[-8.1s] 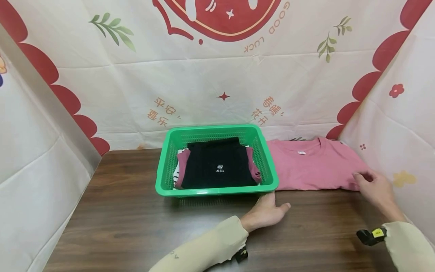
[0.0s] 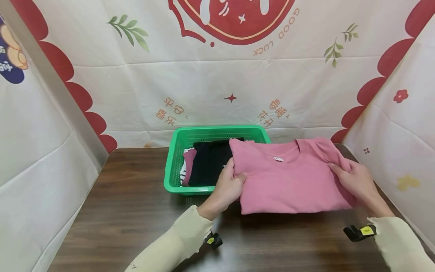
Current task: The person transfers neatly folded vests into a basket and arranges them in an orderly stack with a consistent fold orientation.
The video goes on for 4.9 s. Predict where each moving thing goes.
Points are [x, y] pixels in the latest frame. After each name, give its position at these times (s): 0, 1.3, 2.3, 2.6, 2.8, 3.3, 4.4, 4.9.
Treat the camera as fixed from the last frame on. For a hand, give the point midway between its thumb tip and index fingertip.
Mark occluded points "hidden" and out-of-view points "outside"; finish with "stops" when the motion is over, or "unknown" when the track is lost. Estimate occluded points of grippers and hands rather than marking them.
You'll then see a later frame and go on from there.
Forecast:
folded pink shirt: [292, 178] [263, 171] [247, 167] [244, 167] [243, 167] [236, 164] [227, 156] [226, 156]
left hand: [253, 165] [222, 160] [206, 157] [203, 156] [202, 156] [196, 154] [190, 145] [189, 143]
right hand: [340, 167] [311, 156] [296, 152] [293, 151] [291, 150] [285, 148] [274, 142] [271, 143]

